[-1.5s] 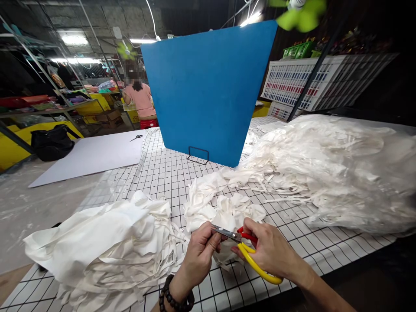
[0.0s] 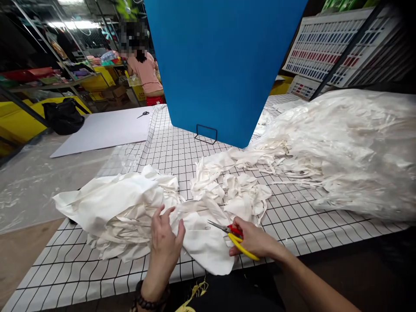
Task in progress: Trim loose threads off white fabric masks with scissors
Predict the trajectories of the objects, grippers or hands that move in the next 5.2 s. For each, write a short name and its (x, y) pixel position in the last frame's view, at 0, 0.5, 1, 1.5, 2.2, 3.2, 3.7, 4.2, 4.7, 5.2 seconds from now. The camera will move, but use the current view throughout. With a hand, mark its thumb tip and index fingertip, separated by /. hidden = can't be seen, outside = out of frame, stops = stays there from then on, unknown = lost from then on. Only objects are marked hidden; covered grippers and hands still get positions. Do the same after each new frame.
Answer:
red and yellow handled scissors: (235, 237) (261, 210) (243, 236) (218, 193) (209, 235) (210, 211) (212, 210) (224, 225) stops
white fabric mask with straps: (207, 237) (216, 225) (215, 242) (208, 238) (200, 232) (202, 248) (199, 244) (201, 248) stops
left hand: (180, 220)/(176, 209) (204, 231)/(201, 228) (216, 202)/(213, 209) (204, 208)/(204, 205) (202, 207)/(212, 208) (199, 217)/(205, 229) (190, 214)/(200, 219) (195, 217)/(200, 227) (197, 219)/(203, 228) (198, 218)/(204, 227)
right hand: (232, 255)/(237, 234) (249, 213)/(250, 207) (237, 250)/(234, 238) (213, 201)/(218, 191) (218, 227)/(209, 225) (200, 215)/(207, 205) (201, 216)/(210, 206) (215, 237)/(222, 217) (215, 232)/(224, 219) (214, 234)/(226, 222)

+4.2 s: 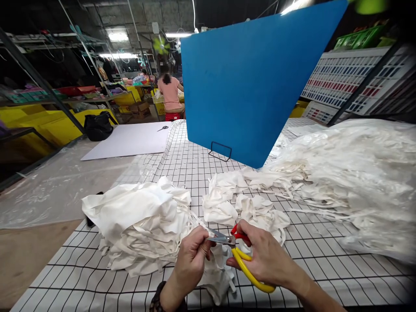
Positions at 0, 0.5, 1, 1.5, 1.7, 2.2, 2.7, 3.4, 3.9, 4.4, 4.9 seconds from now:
red and yellow handled scissors: (240, 251) (240, 253) (241, 253) (241, 254) (252, 248) (244, 223) (208, 197) (265, 223) (273, 238) (274, 222) (244, 229)
white fabric mask with straps: (214, 274) (215, 277) (216, 277) (218, 278) (216, 272) (198, 259) (150, 211) hidden hidden hidden hidden
white fabric mask with straps: hidden hidden hidden hidden hidden (219, 209) (219, 213) (235, 216) (242, 228) (239, 198) (223, 214)
left hand: (211, 237)/(216, 250) (213, 240)/(218, 251) (215, 239)/(220, 251) (215, 241)/(222, 251) (212, 237)/(218, 248) (194, 251)/(193, 243) (138, 202)/(127, 193) (243, 224)/(250, 224) (229, 218)/(231, 222) (246, 186)/(251, 191) (232, 234)/(235, 241)
right hand: (231, 264)/(239, 242) (231, 258)/(241, 244) (230, 260)/(243, 248) (231, 258)/(246, 251) (236, 251)/(251, 243) (238, 222)/(244, 220) (205, 195)/(209, 193) (256, 219)/(265, 214) (257, 235)/(261, 231) (259, 217)/(266, 217) (232, 229)/(240, 221)

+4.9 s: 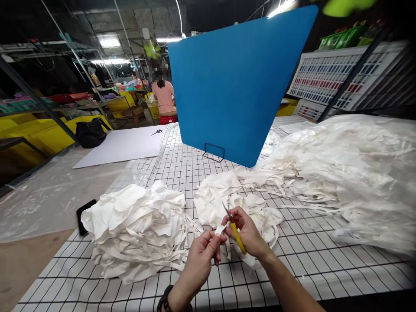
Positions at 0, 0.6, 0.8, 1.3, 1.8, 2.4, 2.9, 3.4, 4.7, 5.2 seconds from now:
red and yellow handled scissors: (235, 228) (245, 234) (243, 243) (242, 243) (243, 245) (249, 214) (200, 203) (215, 202) (234, 291) (241, 280)
white fabric mask with straps: (213, 215) (211, 214) (209, 213) (209, 213) (209, 214) (208, 219) (205, 237) (209, 249) (207, 240) (209, 240)
left hand: (221, 234)/(226, 240) (215, 228)/(220, 234) (219, 230)/(223, 239) (220, 233)/(224, 243) (219, 234)/(224, 243) (204, 242)/(212, 248) (198, 274)/(205, 285) (207, 218)/(209, 215) (222, 234)/(229, 257) (226, 242)/(231, 249)
right hand: (223, 229)/(231, 220) (232, 235)/(242, 228) (237, 246)/(248, 236) (235, 244)/(246, 237) (235, 247)/(246, 241) (238, 219)/(247, 214) (196, 213)/(204, 204) (204, 210)/(213, 203) (241, 293)/(237, 285) (239, 277)/(239, 268)

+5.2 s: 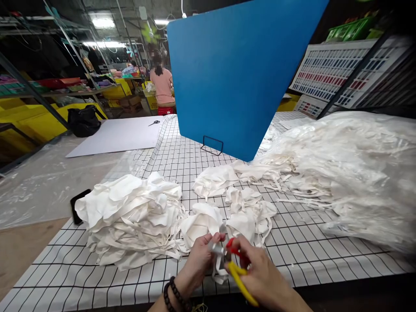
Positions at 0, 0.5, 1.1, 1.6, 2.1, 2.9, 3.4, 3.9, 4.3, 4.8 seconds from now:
red and yellow handled scissors: (234, 267) (224, 210) (236, 238) (233, 241) (235, 244) (241, 220) (208, 193) (249, 247) (248, 261) (222, 212)
white fabric mask with straps: (204, 230) (201, 224) (201, 219) (201, 218) (202, 218) (198, 221) (126, 193) stops
white fabric mask with straps: (214, 180) (214, 180) (214, 180) (214, 180) (214, 180) (214, 180) (213, 180) (214, 185) (215, 190) (212, 193)
left hand: (221, 232)/(226, 239) (210, 237)/(213, 243) (210, 227)/(214, 234) (212, 231)/(215, 241) (212, 232)/(215, 244) (178, 217)/(182, 223) (123, 175)/(112, 176) (215, 211)/(220, 210) (208, 210)/(210, 208) (199, 214)/(205, 223)
right hand: (233, 265)/(233, 256) (212, 213)/(220, 211) (227, 248)/(237, 233) (224, 254)/(233, 235) (226, 254)/(239, 239) (227, 224)/(239, 219) (206, 195)/(211, 192) (236, 260)/(239, 243) (238, 280)/(243, 259) (213, 214)/(223, 212)

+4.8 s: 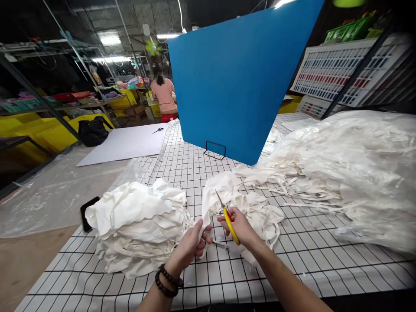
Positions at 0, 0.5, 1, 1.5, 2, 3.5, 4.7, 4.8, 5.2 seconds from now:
red and yellow handled scissors: (228, 218) (229, 226) (245, 219) (247, 238) (246, 237) (237, 196) (239, 219) (236, 220) (226, 220)
white fabric mask with straps: (216, 199) (219, 201) (223, 200) (222, 198) (221, 198) (209, 207) (213, 206) (213, 206) (207, 207)
left hand: (204, 221)/(211, 229) (219, 220)/(223, 230) (226, 214)/(233, 220) (226, 220)/(230, 231) (226, 221)/(229, 231) (182, 212)/(181, 222) (229, 221)/(228, 231) (227, 221)/(224, 231) (222, 226)/(225, 231)
right hand: (218, 220)/(228, 218) (220, 226)/(228, 220) (234, 219)/(243, 215) (239, 242)/(249, 231) (239, 239)/(249, 233) (227, 200)/(235, 196) (226, 220)/(235, 219) (224, 222)/(234, 221) (222, 225)/(228, 216)

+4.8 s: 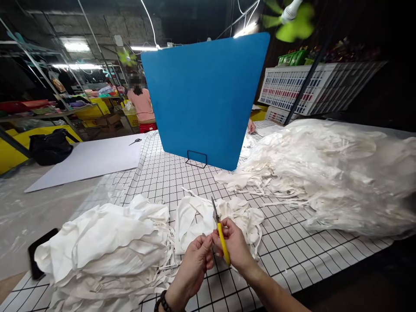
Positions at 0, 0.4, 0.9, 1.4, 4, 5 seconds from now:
red and yellow handled scissors: (220, 231) (212, 231) (210, 231) (229, 245) hidden (319, 231)
white fabric mask with straps: (194, 221) (190, 223) (186, 223) (186, 223) hidden hidden
stack of white fabric masks: (108, 256) (108, 256) (108, 256) (108, 256) (110, 268) (347, 136)
left hand: (211, 234)/(209, 244) (207, 241)/(211, 244) (196, 236)/(203, 240) (199, 239)/(205, 246) (88, 248)/(86, 246) unknown
right hand: (209, 235)/(219, 232) (207, 238)/(213, 228) (199, 234)/(210, 227) (219, 255)/(227, 240) (89, 276)/(98, 244) (314, 161)/(327, 140)

